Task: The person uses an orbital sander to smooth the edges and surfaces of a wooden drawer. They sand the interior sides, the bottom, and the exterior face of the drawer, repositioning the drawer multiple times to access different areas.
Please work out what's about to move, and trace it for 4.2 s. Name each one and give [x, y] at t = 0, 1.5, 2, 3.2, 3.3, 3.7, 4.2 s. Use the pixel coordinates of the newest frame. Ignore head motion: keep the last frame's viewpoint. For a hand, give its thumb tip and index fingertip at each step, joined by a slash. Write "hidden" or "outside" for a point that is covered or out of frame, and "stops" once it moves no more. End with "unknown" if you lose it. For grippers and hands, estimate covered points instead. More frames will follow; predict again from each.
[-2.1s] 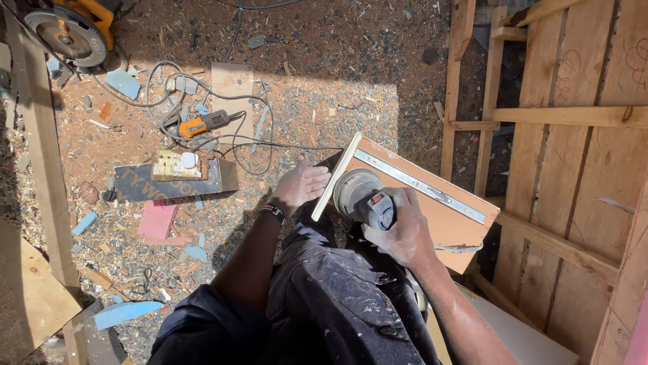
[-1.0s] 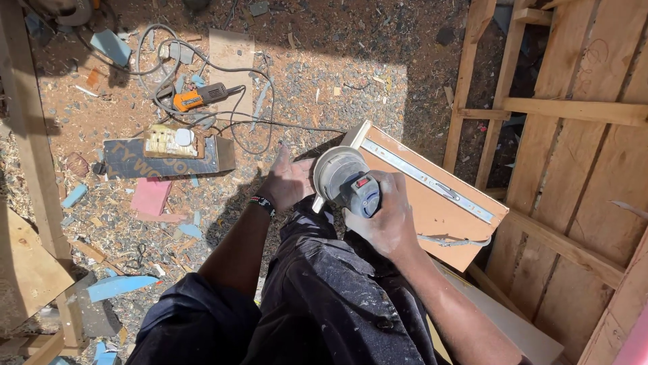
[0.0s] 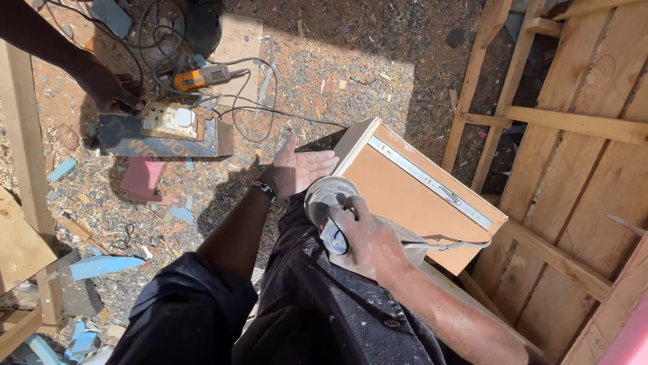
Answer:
grey and blue orbital sander: [333, 215] [384, 120] [330, 201] [419, 221] [406, 210] [379, 187] [437, 225]
left hand: [292, 131]/[334, 152] [294, 130]/[336, 149] [295, 130]/[340, 156] [347, 167]/[352, 146] [348, 162]/[349, 147] [341, 157]/[338, 152] [352, 147]/[347, 146]
right hand: [339, 255]/[332, 214] [379, 139]/[396, 89] [334, 236]/[328, 192] [408, 243]/[436, 212] [395, 234]/[422, 203] [371, 211]/[390, 178] [431, 247]/[457, 220]

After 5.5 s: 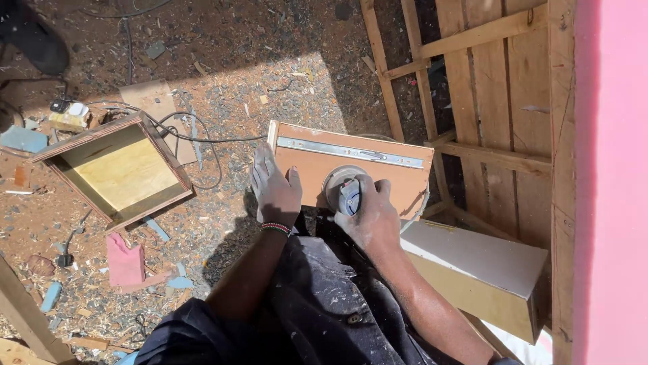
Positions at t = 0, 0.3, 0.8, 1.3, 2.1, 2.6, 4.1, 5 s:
grey and blue orbital sander: [348, 193] [405, 202] [341, 203] [380, 201] [447, 191] [455, 152] [432, 76] outside
tan wooden drawer with white front: [349, 172] [348, 173] [351, 173] [346, 174] [347, 167] [350, 158] [319, 74] outside
left hand: [292, 165]/[263, 145] [313, 182]/[308, 155] [296, 147]/[303, 152] [322, 165]/[305, 156] [379, 179]/[378, 137] [386, 166]/[380, 124] [282, 75]/[267, 48] [203, 38]/[201, 49]
right hand: [341, 218]/[357, 184] [399, 227]/[422, 196] [341, 231]/[340, 197] [376, 226]/[389, 192] [463, 200]/[471, 185] [475, 152]/[475, 136] [429, 95]/[452, 68] outside

